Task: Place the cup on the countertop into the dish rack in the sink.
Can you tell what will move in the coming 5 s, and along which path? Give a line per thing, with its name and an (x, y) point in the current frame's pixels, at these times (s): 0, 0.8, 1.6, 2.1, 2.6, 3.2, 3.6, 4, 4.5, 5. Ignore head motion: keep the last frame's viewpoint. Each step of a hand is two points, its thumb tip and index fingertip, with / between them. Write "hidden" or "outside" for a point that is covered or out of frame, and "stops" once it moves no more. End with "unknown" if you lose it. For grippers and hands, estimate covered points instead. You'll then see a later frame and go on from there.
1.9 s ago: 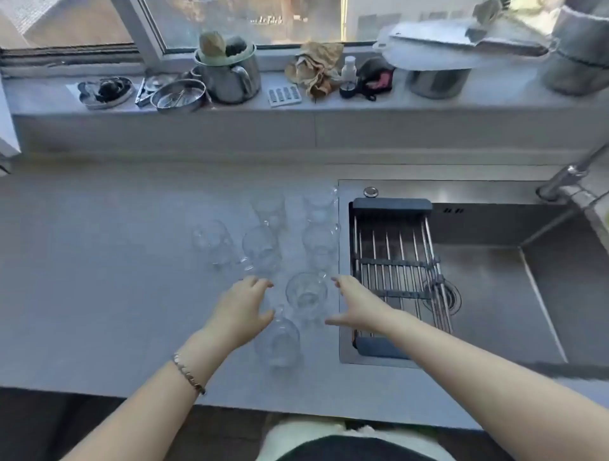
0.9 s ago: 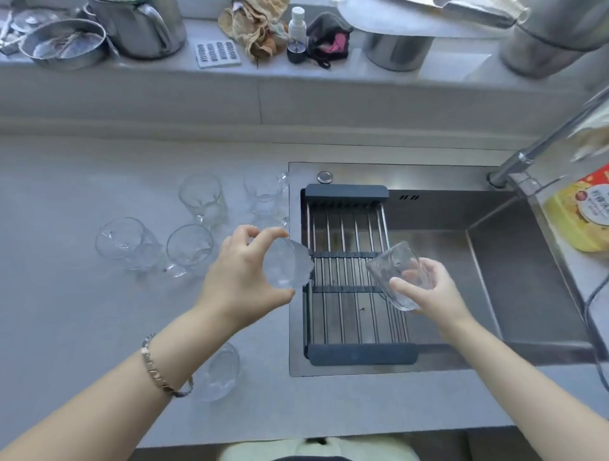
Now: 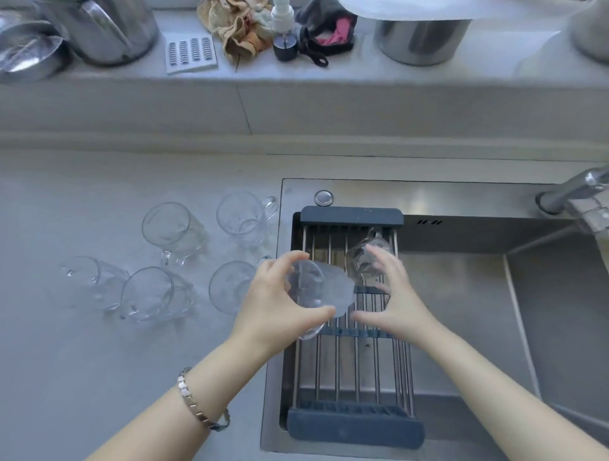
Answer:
glass mug with frosted base: (321, 290) (334, 263) (324, 249) stops
glass mug with frosted base: (235, 288) (235, 288) (235, 288) (283, 323) (370, 324) (322, 284) stops
clear glass mug: (157, 295) (157, 295) (161, 285) (197, 313) (275, 329) (258, 326) (279, 317) (276, 309) (331, 325) (376, 285)
left hand: (333, 306)/(317, 254) (266, 290)/(272, 255) (187, 302)/(155, 255) (211, 330)/(193, 275) (290, 350)/(274, 288) (270, 346)/(257, 286) (290, 335)/(279, 275) (289, 326)/(276, 267) (330, 319)/(308, 274) (284, 320)/(288, 309)
right hand: (349, 310)/(358, 244) (328, 276)/(334, 232) (232, 334)/(264, 267) (265, 358)/(284, 314) (360, 347)/(383, 304) (315, 303)/(337, 263) (368, 283)/(390, 243) (354, 256)/(386, 248) (319, 369)/(333, 295) (366, 308)/(383, 265)

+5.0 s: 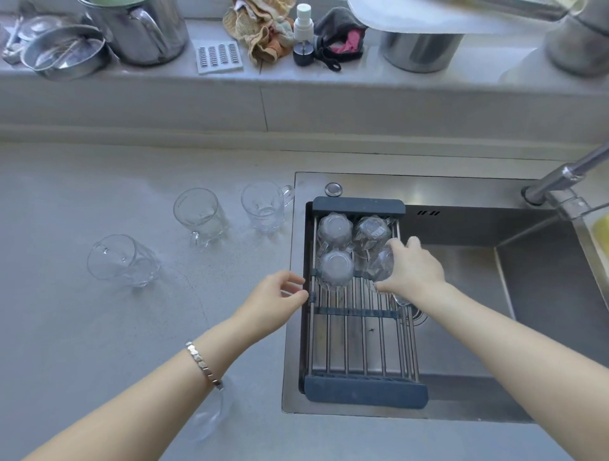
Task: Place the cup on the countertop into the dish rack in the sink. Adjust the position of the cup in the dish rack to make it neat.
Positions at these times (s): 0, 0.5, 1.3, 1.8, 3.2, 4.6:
clear glass mug: (383, 265) (370, 260) (382, 267) stops
clear glass mug: (264, 206) (264, 206) (283, 236) (399, 336) hidden (374, 302)
greenish clear glass mug: (199, 215) (199, 215) (206, 220) (297, 302) (344, 324) (334, 315)
glass mug with frosted base: (204, 412) (204, 412) (204, 412) (204, 412) (204, 412) (204, 365)
left hand: (305, 289)/(306, 281) (267, 285)/(271, 279) (224, 232)/(190, 203) (313, 328)/(287, 272) (263, 317)/(261, 299) (144, 263)/(94, 234)
right hand: (374, 283)/(389, 247) (358, 273)/(372, 241) (266, 244)/(288, 210) (383, 345)/(391, 328) (333, 337)/(343, 293) (198, 399)/(207, 333)

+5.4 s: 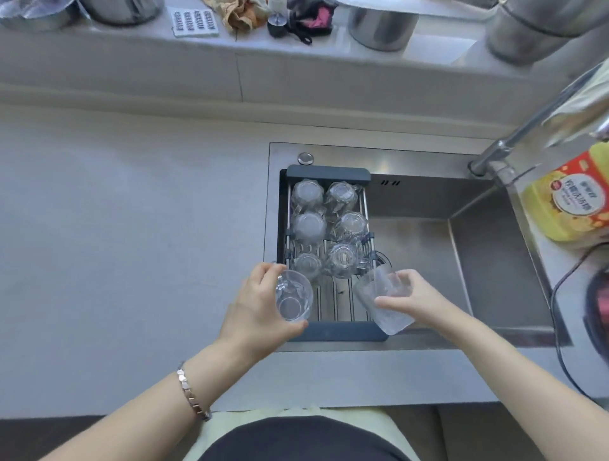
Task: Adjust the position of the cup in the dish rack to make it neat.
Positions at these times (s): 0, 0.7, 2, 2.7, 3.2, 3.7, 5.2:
glass mug with frosted base: (384, 298) (351, 293) hidden (356, 299) stops
clear glass mug: (292, 297) (274, 296) (329, 297) (318, 301) stops
left hand: (307, 318)/(287, 265) (290, 317)/(264, 265) (308, 277)/(304, 237) (290, 228)/(297, 220) (296, 199)/(325, 184) (296, 186)/(324, 184) (319, 203)/(310, 177)
right hand: (368, 303)/(386, 276) (340, 300)/(344, 272) (345, 303)/(317, 276) (350, 238)/(340, 223) (336, 207)/(340, 180) (338, 206)/(341, 179) (340, 202)/(354, 183)

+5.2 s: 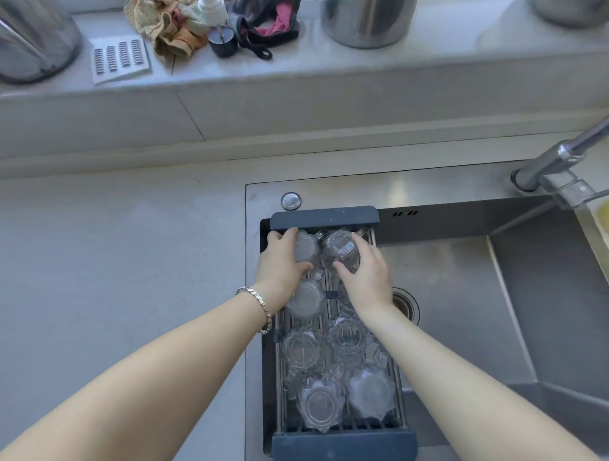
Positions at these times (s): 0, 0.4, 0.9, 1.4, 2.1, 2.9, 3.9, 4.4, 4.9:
clear glass mug: (350, 297) (358, 287) (357, 288) (356, 286) (358, 296) (355, 288) (344, 291) stops
clear glass mug: (348, 336) (348, 336) (348, 336) (348, 336) (348, 336) (348, 336) (348, 336) (347, 338) (360, 356)
greenish clear glass mug: (303, 350) (303, 350) (303, 350) (303, 350) (303, 350) (303, 350) (302, 346) (307, 349) (295, 340)
left hand: (310, 261)/(297, 227) (323, 295)/(296, 261) (307, 305)/(296, 271) (310, 303)/(290, 278) (308, 307)/(292, 276) (308, 307)/(292, 274) (311, 361)/(305, 315) (301, 370)/(313, 327) (309, 340)/(279, 313)
right hand: (338, 258)/(354, 228) (344, 288)/(364, 254) (347, 299)/(356, 263) (341, 302)/(364, 262) (378, 297)/(334, 280) (339, 301)/(363, 263) (354, 330)/(371, 302) (335, 360)/(356, 309) (364, 383)/(351, 322)

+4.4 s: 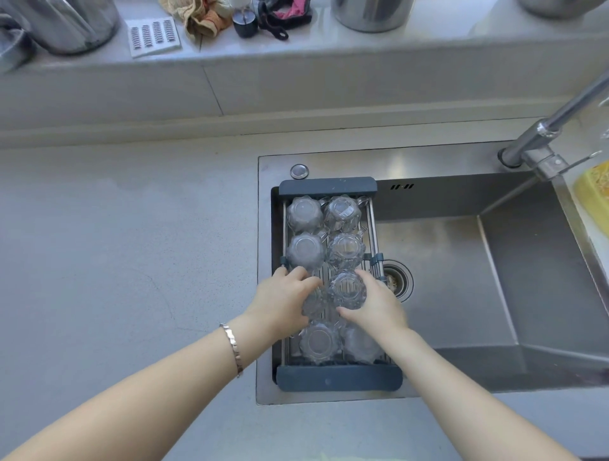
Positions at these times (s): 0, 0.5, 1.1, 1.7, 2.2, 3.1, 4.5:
clear glass mug: (347, 289) (358, 298) (366, 298) (358, 297) (350, 290) stops
greenish clear glass mug: (312, 297) (302, 285) (316, 293) (320, 291) (311, 289) stops
glass mug with frosted base: (363, 343) (363, 343) (363, 343) (363, 343) (363, 343) (363, 343) (350, 330)
left hand: (307, 312)/(318, 278) (315, 282)/(289, 262) (301, 281)/(292, 282) (326, 307)/(313, 269) (322, 301)/(297, 278) (325, 311)/(310, 276) (319, 355)/(311, 308)
right hand: (336, 307)/(356, 266) (362, 320)/(351, 272) (377, 319)/(353, 275) (370, 317)/(344, 279) (370, 307)/(341, 274) (364, 314)/(377, 287) (332, 350)/(356, 309)

